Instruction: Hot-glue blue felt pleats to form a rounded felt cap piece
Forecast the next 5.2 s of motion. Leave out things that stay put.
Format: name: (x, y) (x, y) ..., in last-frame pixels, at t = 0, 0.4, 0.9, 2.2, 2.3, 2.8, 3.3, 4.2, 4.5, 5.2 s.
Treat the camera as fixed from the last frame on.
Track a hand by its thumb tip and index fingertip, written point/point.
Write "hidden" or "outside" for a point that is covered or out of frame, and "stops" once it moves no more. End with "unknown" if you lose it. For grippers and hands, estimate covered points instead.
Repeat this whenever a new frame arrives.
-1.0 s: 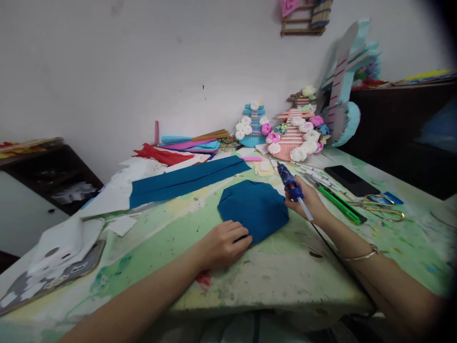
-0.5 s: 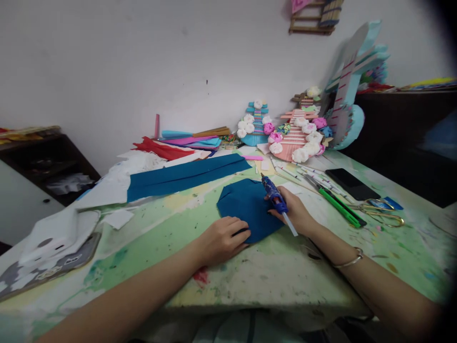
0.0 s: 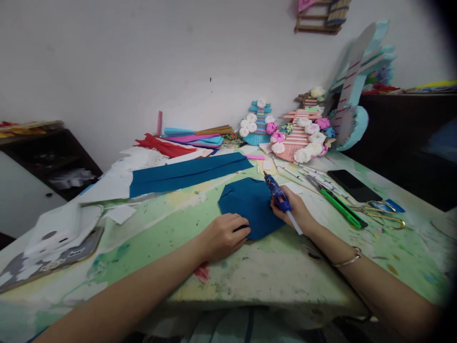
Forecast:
blue hot glue gun: (277, 193) (275, 193) (289, 183) (281, 193) (276, 195) (269, 202) stops
left hand: (249, 236)/(252, 233) (249, 238)/(252, 235) (255, 258)/(252, 238) (231, 200)/(226, 192) (230, 198)/(229, 193) (211, 187)/(213, 189) (194, 173)/(192, 176) (214, 192)/(213, 191) (217, 197)/(220, 199) (179, 177)/(179, 186)
right hand: (272, 206)/(275, 200) (270, 207)/(272, 199) (279, 198)/(285, 191) (268, 208)/(271, 199) (264, 211)/(268, 202) (261, 218)/(263, 208) stops

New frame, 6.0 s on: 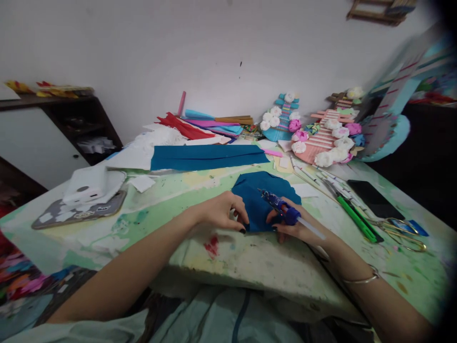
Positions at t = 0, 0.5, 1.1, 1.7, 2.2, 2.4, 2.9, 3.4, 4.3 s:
blue hot glue gun: (281, 208) (290, 201) (283, 206) (278, 224) (278, 227) (279, 227) (277, 227) (277, 227) (289, 230)
left hand: (247, 233)/(251, 230) (260, 260)/(273, 231) (269, 276)/(263, 234) (273, 278)/(264, 238) (263, 261)/(260, 240) (258, 251)/(257, 236) (259, 252)/(254, 233) (262, 255)/(253, 231) (262, 256)/(255, 228)
right hand: (275, 226)/(274, 208) (279, 219)/(277, 206) (277, 221)/(275, 210) (278, 231)/(282, 231) (276, 235)/(284, 235) (278, 235)/(286, 236) (276, 235)/(285, 236) (276, 236)/(283, 236) (286, 238)/(294, 240)

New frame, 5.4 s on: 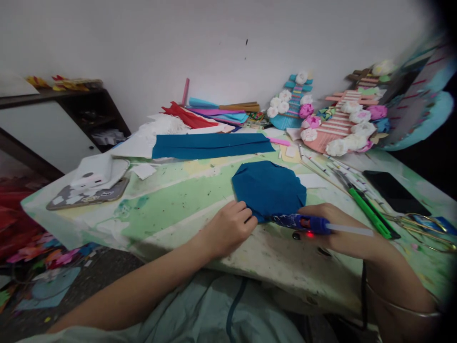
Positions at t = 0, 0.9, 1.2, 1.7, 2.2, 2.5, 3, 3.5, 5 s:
blue hot glue gun: (303, 223) (308, 213) (296, 205) (286, 207) (289, 210) (291, 209) (296, 210) hidden (299, 202)
left hand: (251, 222)/(246, 227) (257, 199)/(256, 202) (257, 199)/(255, 201) (252, 202)/(251, 203) (250, 206)/(252, 205) (250, 206)/(252, 206) (251, 204)/(252, 204) (251, 205)/(252, 204) (260, 195)/(258, 198)
right hand: (300, 236)/(309, 236) (300, 225)/(307, 226) (290, 219)/(291, 216) (280, 218)/(284, 215) (283, 223)/(284, 220) (284, 222)/(283, 217) (289, 223)/(290, 219) unknown

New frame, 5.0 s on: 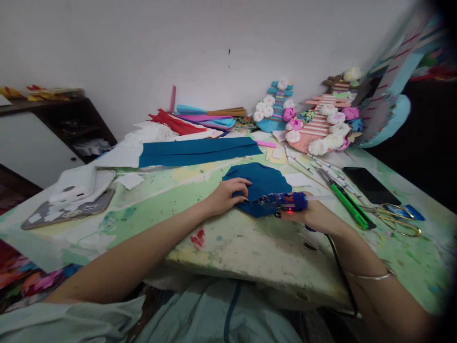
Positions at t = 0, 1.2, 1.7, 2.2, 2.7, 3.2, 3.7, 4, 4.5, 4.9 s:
blue hot glue gun: (283, 201) (285, 208) (303, 198) (319, 192) (319, 191) (375, 221) (423, 251) (446, 265) stops
left hand: (248, 197)/(246, 200) (249, 198)/(245, 200) (251, 200)/(248, 199) (259, 214)/(258, 179) (253, 199)/(258, 180) (242, 183)/(241, 166) (245, 200)/(241, 171) (231, 181)/(230, 169) (222, 174)/(220, 170) (216, 160)/(214, 165)
right hand: (277, 215)/(279, 213) (282, 222)/(279, 218) (297, 213)/(300, 212) (306, 205)/(311, 208) (305, 205)/(307, 201) (353, 226)/(367, 224) unknown

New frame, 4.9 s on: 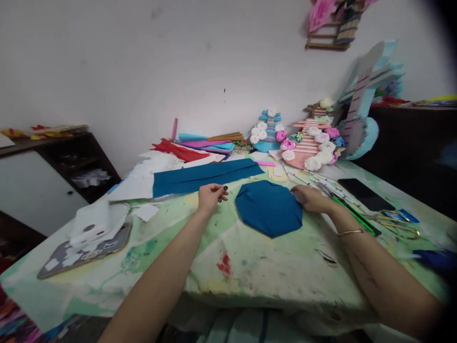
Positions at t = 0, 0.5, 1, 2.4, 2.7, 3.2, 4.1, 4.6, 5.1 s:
blue felt octagonal piece with white handle: (268, 207) (287, 160) (273, 203) (266, 196) (270, 192) (262, 197) (260, 195) (269, 177) (281, 166)
left hand: (229, 185)/(227, 190) (226, 186)/(219, 188) (222, 175)/(234, 184) (190, 170)/(193, 177) (153, 168)/(158, 171) (218, 179)/(218, 182) (214, 182)/(217, 186) (187, 175)/(185, 177) (160, 178)/(159, 175)
right hand: (303, 203)/(291, 193) (299, 187)/(300, 175) (306, 183)/(301, 180) (303, 191)/(301, 176) (307, 192)/(307, 177) (301, 190)/(299, 175) (298, 193)/(298, 175) (303, 189)/(310, 175) (302, 185)/(317, 177)

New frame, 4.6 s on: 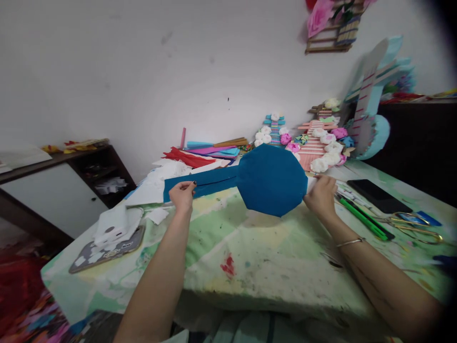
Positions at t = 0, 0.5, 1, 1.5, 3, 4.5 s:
blue felt octagonal piece with white handle: (271, 180) (283, 169) (282, 161) (248, 182) (235, 175) (283, 150)
left hand: (194, 181)/(192, 183) (169, 184)/(169, 182) (181, 183)/(172, 177) (217, 179)/(219, 187) (255, 206)/(252, 195) (174, 186)/(179, 188)
right hand: (308, 192)/(314, 177) (306, 188)/(322, 179) (300, 187)/(323, 181) (278, 198)/(294, 186) (263, 209)/(274, 200) (297, 189)/(311, 185)

